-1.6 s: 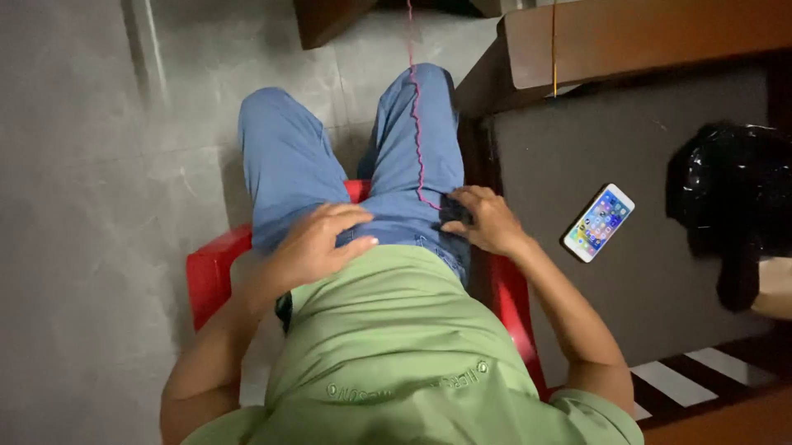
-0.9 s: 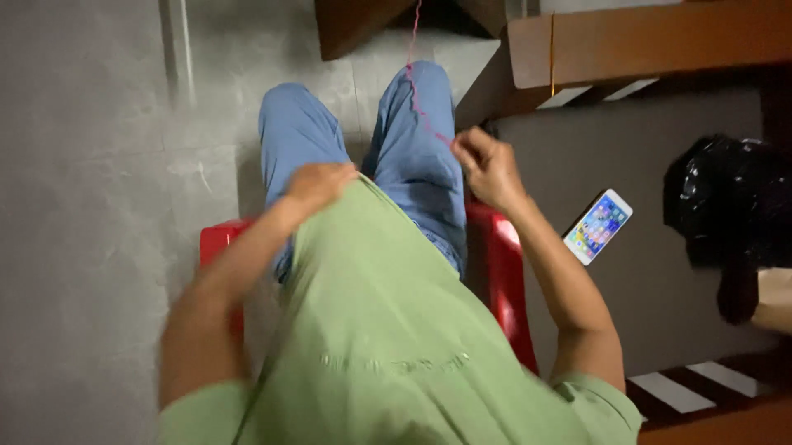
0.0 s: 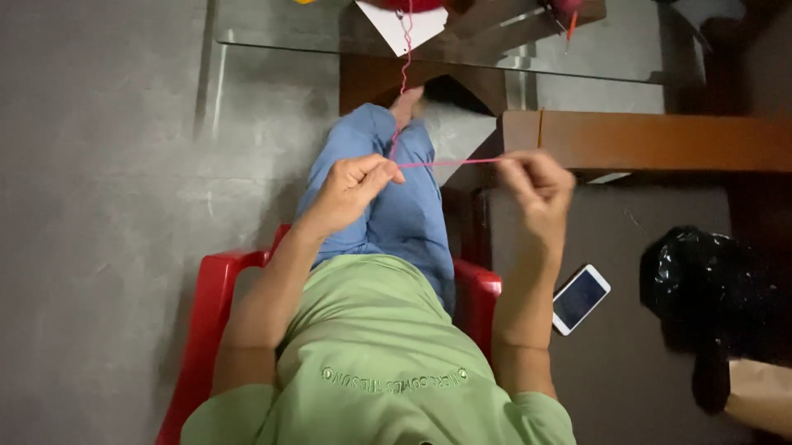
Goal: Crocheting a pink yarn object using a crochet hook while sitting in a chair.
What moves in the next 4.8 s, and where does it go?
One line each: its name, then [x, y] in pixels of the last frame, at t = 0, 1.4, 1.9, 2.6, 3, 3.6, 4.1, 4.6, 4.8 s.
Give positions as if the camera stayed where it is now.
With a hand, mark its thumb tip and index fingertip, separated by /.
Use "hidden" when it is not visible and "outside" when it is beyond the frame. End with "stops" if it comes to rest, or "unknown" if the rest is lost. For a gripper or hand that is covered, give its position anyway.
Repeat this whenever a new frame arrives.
pink yarn strand: [445, 163] [386, 139] [441, 180] [420, 163] [412, 161] [409, 163] [404, 171] [398, 166] [398, 165]
left hand: [393, 169]/[405, 182] [293, 115]/[317, 97] [441, 186]/[434, 162] [432, 181]/[431, 183] [426, 181]/[427, 176] [411, 164]/[408, 168] [402, 163]/[402, 163] [398, 155]/[397, 160] [403, 161]/[399, 164]
right hand: [501, 158]/[494, 160] [447, 172]/[439, 176] [452, 193]/[448, 190] [432, 168]/[425, 161] [421, 166]/[424, 170] [417, 155]/[414, 164] [411, 162]/[410, 164] [396, 169]/[403, 164] [401, 167]/[406, 165]

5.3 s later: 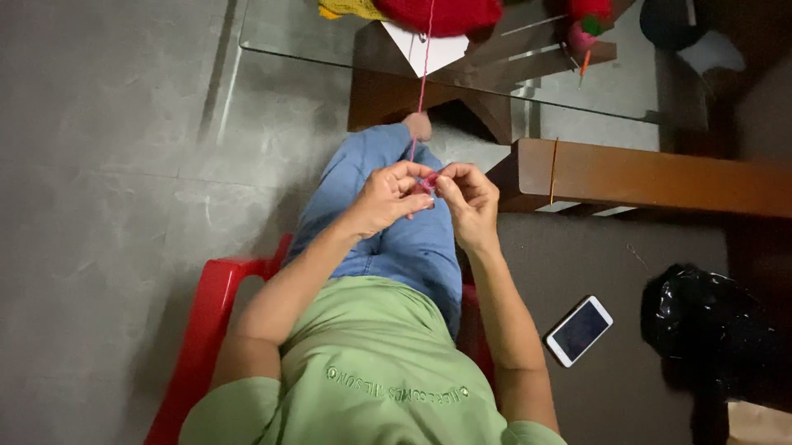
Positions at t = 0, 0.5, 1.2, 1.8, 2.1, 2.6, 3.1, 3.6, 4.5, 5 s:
yellow-orange crochet hook: [554, 172] [554, 172] [554, 172] [554, 172] [554, 172] [554, 172] [554, 172] [551, 164] [480, 220] [462, 223]
pink yarn strand: [428, 183] [432, 188] [421, 181] [427, 178] [423, 204] [426, 211] [430, 207] [411, 195] [422, 227] [417, 220]
left hand: [432, 201]/[431, 173] [431, 207]/[426, 211] [408, 182]/[416, 172] [404, 178]/[415, 161] [412, 227]/[423, 167] [441, 239]/[450, 196] [437, 210]/[434, 213] [415, 197]/[412, 201] [426, 228]/[424, 229] [421, 228]/[418, 228]
right hand: [439, 174]/[440, 176] [443, 173]/[443, 178] [450, 190]/[444, 197] [454, 172]/[455, 173] [426, 202]/[426, 201] [447, 209]/[446, 209] [502, 171]/[497, 167] [560, 179]/[564, 178] [489, 214]/[463, 210] [468, 221]/[448, 215]

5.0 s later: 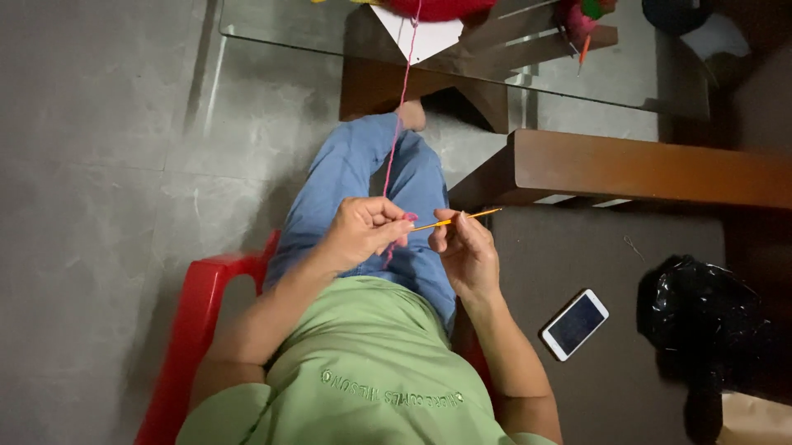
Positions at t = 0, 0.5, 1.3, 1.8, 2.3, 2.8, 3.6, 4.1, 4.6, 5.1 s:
yellow-orange crochet hook: [455, 220] [463, 229] [477, 235] [494, 216] [499, 227] [499, 230] [477, 213] [474, 243] [470, 218] [512, 291]
pink yarn strand: [408, 219] [408, 213] [441, 227] [466, 228] [458, 221] [457, 226] [433, 227] [459, 218] [447, 240] [449, 298]
left hand: [413, 227]/[409, 226] [409, 220]/[409, 221] [441, 240]/[443, 233] [463, 249]/[465, 236] [446, 209]/[452, 213] [449, 244]/[460, 180] [425, 210]/[432, 219] [432, 227]/[447, 228] [444, 211]/[459, 212] [457, 297]/[484, 245]
right hand: [463, 218]/[442, 211] [441, 230]/[440, 222] [453, 224]/[451, 218] [493, 212]/[482, 198] [498, 223]/[481, 208] [498, 225]/[479, 215] [451, 254]/[445, 249] [477, 212]/[478, 209] [476, 206]/[464, 204] [471, 282]/[476, 288]

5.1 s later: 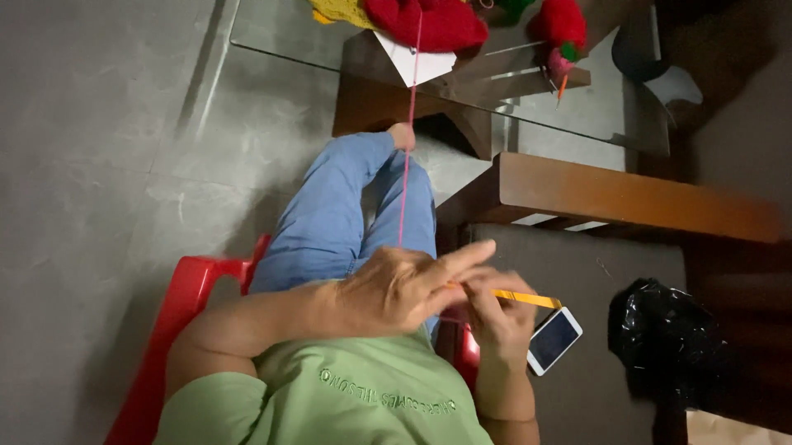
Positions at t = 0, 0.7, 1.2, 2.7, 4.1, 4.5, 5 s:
yellow-orange crochet hook: [505, 294] [493, 250] [483, 245] hidden [565, 225] [502, 206] [493, 207]
pink yarn strand: [448, 297] [461, 238] [460, 241] [505, 163] [465, 201] [440, 245] [432, 222]
left hand: [458, 292]/[487, 242] [458, 263]/[477, 224] [466, 251]/[455, 258] unknown
right hand: [466, 285]/[471, 291] [487, 280]/[489, 267] [468, 243]/[468, 234] [582, 214]/[580, 208] [551, 229]/[550, 217] [517, 204]/[510, 194] [502, 208]/[493, 198]

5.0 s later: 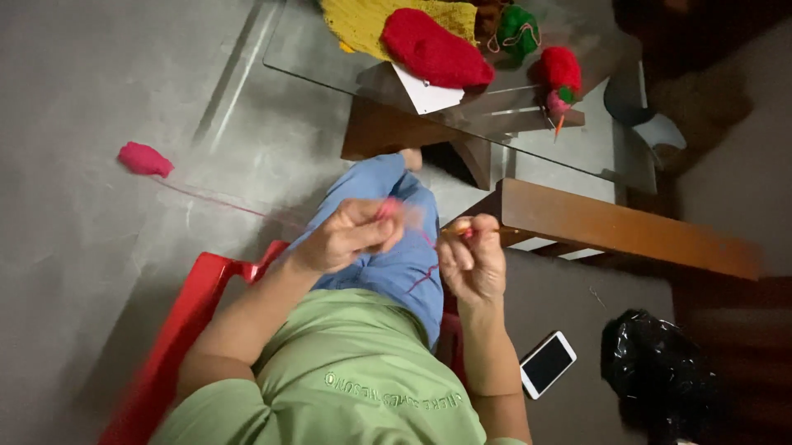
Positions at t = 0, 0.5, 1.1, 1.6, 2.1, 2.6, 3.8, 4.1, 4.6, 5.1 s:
yellow-orange crochet hook: [476, 230] [482, 236] [488, 252] [473, 248] [476, 271] [477, 271] [477, 307] [483, 298] [484, 301] [460, 300]
pink yarn strand: [423, 239] [424, 230] [435, 199] [424, 209] [430, 211] [428, 212] [436, 218] [435, 217] [432, 219] [426, 214]
left hand: [396, 231]/[406, 231] [412, 213]/[370, 214] [459, 236]/[427, 155] [447, 252]/[418, 162] [444, 245]/[424, 169] [446, 263]/[434, 173] [438, 240]/[440, 190] [438, 242]/[439, 188] [435, 238]/[434, 192] [430, 237]/[427, 188]
right hand: [485, 231]/[477, 222] [485, 238]/[476, 229] [469, 240]/[469, 229] [455, 250]/[457, 240] [445, 251]/[446, 247] [458, 266]/[460, 262] [459, 287]/[451, 279] [464, 280]/[462, 278] [469, 284]/[464, 277] [445, 279]/[438, 275]

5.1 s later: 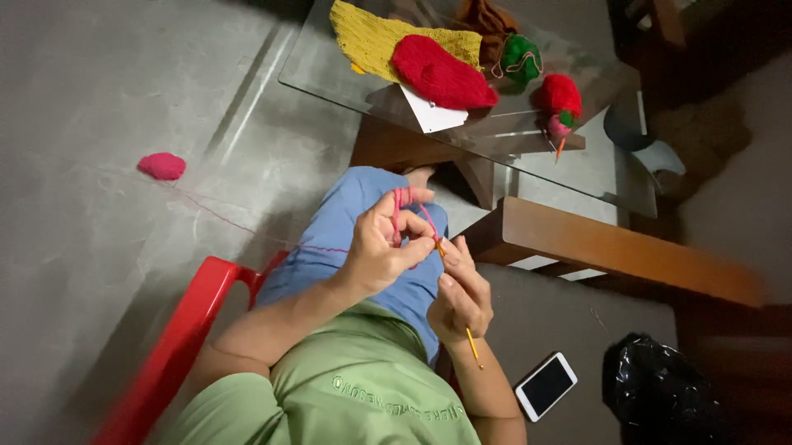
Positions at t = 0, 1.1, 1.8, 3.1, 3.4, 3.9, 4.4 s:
yellow-orange crochet hook: [459, 304] [465, 304] [492, 281] [495, 277] [494, 275] [490, 281] [475, 294]
pink yarn strand: [428, 220] [430, 225] [433, 223] [430, 229] [429, 242] [427, 255] [443, 236]
left hand: [431, 243]/[430, 196] [428, 244]/[436, 197] [431, 238]/[441, 197] [420, 246]/[420, 161] [412, 235]/[405, 211] [402, 245]/[396, 237] [449, 272]/[452, 210]
right hand: [445, 283]/[438, 279] [451, 276]/[443, 275] [465, 265]/[467, 261] [471, 273]/[475, 271] [473, 278]/[475, 273] [467, 282]/[468, 280] [454, 282]/[449, 278]

